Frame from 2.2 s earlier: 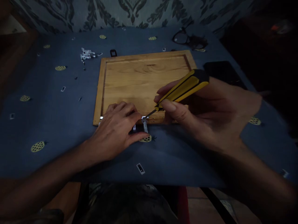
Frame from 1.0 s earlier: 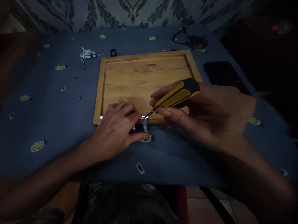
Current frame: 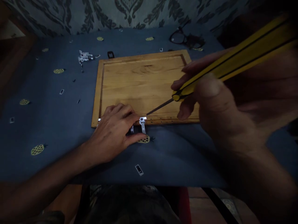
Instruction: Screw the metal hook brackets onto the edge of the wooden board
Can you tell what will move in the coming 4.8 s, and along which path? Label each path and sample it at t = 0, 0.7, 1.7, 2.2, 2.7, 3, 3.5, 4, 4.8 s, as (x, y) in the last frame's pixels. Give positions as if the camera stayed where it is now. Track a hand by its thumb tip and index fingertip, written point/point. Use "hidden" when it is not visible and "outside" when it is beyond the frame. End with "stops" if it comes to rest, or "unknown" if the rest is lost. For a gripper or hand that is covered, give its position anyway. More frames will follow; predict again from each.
yellow and black screwdriver: (219, 70) (174, 92) (169, 97) (192, 81) (226, 58) (173, 92) (196, 76) (164, 82) (156, 103)
right hand: (190, 77)/(183, 64) (154, 99)/(155, 98) (151, 110)/(153, 110) unknown

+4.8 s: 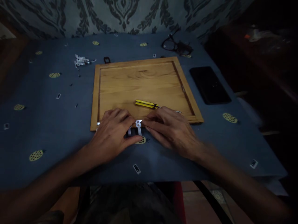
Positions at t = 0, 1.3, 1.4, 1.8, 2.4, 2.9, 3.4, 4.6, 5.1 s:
small dark screw: (79, 76) (79, 76) (79, 76) (79, 76) (84, 79) (99, 76) (136, 111) hidden hidden
right hand: (147, 126)/(142, 127) (101, 91)/(99, 95) (93, 89)/(92, 93) (82, 94)/(80, 95) (80, 83)/(82, 76) (94, 74)/(101, 76) (136, 113)/(140, 114) (139, 125)/(126, 116) (141, 127)/(129, 121)

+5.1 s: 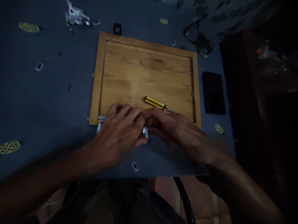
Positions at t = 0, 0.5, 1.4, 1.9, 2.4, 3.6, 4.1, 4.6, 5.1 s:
right hand: (148, 129)/(138, 121) (144, 126)/(142, 116) (145, 128)/(143, 128) (145, 129)/(143, 125) (149, 129)/(146, 123) (149, 128)/(146, 125) (149, 130)/(141, 128) (147, 129)/(143, 126) (146, 128)/(143, 125)

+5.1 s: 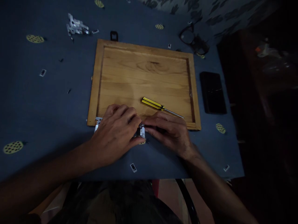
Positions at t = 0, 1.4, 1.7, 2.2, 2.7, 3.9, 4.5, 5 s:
yellow and black screwdriver: (157, 105) (157, 105) (157, 105) (157, 105) (157, 106) (224, 114) (214, 120) (205, 117)
small dark screw: (142, 125) hidden (143, 124) (143, 124) (143, 124) (193, 161) (182, 154) (175, 150)
left hand: (142, 134)/(137, 127) (142, 133)/(137, 128) (142, 135)/(136, 127) (141, 135)/(138, 125) (142, 135)/(137, 124) (150, 141)/(138, 124) stops
right hand: (143, 128)/(139, 125) (144, 130)/(139, 126) (145, 130)/(141, 125) (166, 113)/(162, 111) (162, 112)/(156, 104) (234, 127)/(209, 113) (210, 130)/(200, 119) (198, 126)/(195, 120)

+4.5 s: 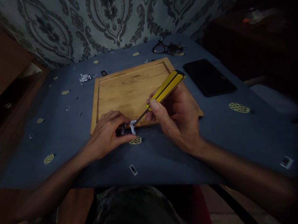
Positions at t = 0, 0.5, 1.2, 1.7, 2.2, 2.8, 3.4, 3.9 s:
yellow and black screwdriver: (160, 95) (157, 96) (151, 100) (143, 103) (129, 98) (131, 96) (147, 94) (141, 97)
small dark screw: (134, 124) (132, 125) (132, 126) (131, 125) (115, 126) (121, 124) (128, 124) (123, 125)
right hand: (148, 101)/(149, 98) (145, 103)/(150, 101) (138, 107)/(147, 104) (127, 114)/(139, 111) (116, 108)/(126, 104) (117, 108)/(129, 106) (133, 99)/(139, 102) (128, 102)/(138, 104)

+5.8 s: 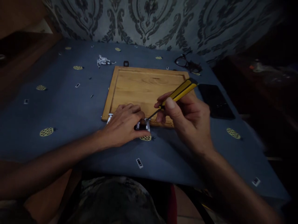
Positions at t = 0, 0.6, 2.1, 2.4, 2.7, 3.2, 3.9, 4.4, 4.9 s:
yellow and black screwdriver: (174, 98) (173, 98) (175, 98) (196, 83) (183, 94) (178, 97) (168, 94) (164, 94) (165, 97)
right hand: (164, 98)/(160, 104) (162, 98)/(161, 99) (163, 99)/(167, 102) (176, 87)/(177, 95) (170, 94)/(172, 101) (167, 95)/(169, 103) (161, 95)/(158, 93) (154, 99)/(157, 91) (156, 103)/(157, 92)

